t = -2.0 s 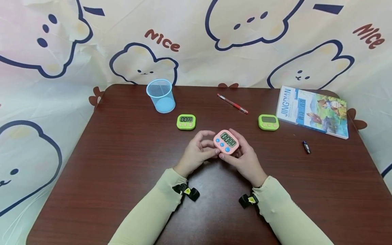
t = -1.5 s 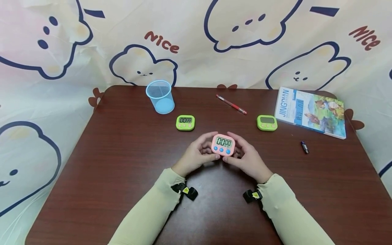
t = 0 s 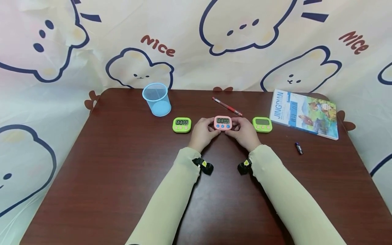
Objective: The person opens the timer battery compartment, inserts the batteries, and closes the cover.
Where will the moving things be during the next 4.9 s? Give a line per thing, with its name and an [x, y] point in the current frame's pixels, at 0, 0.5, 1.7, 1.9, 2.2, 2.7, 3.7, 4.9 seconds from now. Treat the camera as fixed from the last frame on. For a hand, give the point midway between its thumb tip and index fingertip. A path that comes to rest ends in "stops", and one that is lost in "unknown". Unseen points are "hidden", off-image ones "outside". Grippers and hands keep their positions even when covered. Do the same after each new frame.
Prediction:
green digital timer: [262, 125] [262, 125] [261, 124] [261, 124] [256, 127] [237, 138] [221, 150] [226, 154]
left hand: [213, 124] [212, 124] [252, 127] [252, 128] [245, 131] [225, 140] [212, 152] [218, 155]
right hand: [224, 125] [225, 125] [261, 124] [260, 125] [256, 127] [237, 139] [223, 152] [221, 154]

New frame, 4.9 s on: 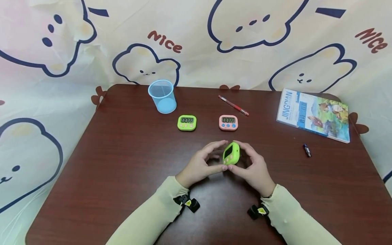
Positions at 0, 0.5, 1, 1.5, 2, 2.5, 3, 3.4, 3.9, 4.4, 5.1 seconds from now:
green digital timer: [231, 154] [227, 157] [222, 152] [225, 148] [224, 148] [225, 145] [230, 149] [226, 156] [223, 151] [226, 154] [226, 162]
green battery cover: hidden hidden hidden [226, 153] [228, 152] [233, 145] [238, 148] [233, 152] [225, 144] [226, 146] [226, 151]
left hand: [223, 154] [224, 157] [215, 148] [214, 148] [208, 146] [210, 149] [217, 156] [215, 152] [213, 150] [219, 149] [223, 153]

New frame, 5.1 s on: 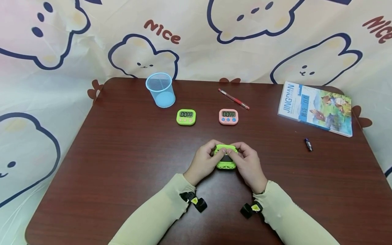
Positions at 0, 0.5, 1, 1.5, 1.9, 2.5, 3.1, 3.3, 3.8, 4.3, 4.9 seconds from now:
green digital timer: [226, 157] [230, 153] stops
green battery cover: [226, 147] [231, 145] [241, 142] [247, 143] [254, 139] [257, 142] [257, 142] [257, 142] [257, 142] [257, 142] hidden
small dark battery: [308, 144] [308, 144] [308, 144] [308, 144] [308, 144] [308, 144] hidden hidden hidden [271, 135] [233, 145]
right hand: [223, 149] [230, 145] [241, 141] [248, 141] [255, 140] [259, 141] [300, 132] [304, 136] [300, 138] [271, 135] [238, 145]

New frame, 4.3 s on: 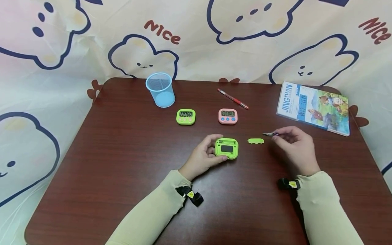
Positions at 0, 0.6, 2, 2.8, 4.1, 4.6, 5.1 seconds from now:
green battery cover: [256, 141] hidden [254, 140] [255, 138] [231, 145] [229, 142] [227, 143]
small dark battery: [270, 134] [233, 144] [228, 143] [229, 144] hidden hidden hidden
right hand: [270, 135] [237, 144] [254, 138] [254, 143] [233, 142] [229, 142] [226, 144]

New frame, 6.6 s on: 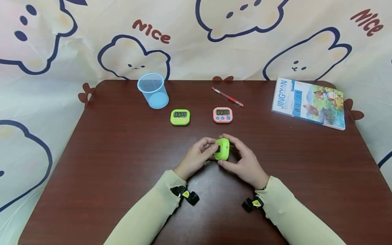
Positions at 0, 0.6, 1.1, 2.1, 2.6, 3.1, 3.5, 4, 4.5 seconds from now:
green digital timer: [222, 149] [216, 152] [220, 148] [219, 151] [220, 145] [221, 143] [225, 137] [243, 129] [257, 119]
left hand: [215, 145] [215, 147] [209, 139] [215, 146] [215, 143] [214, 142] [216, 139] [233, 132] [247, 123]
right hand: [216, 148] [212, 152] [218, 148] [216, 149] [220, 145] [223, 144] [227, 139] [244, 130] [257, 121]

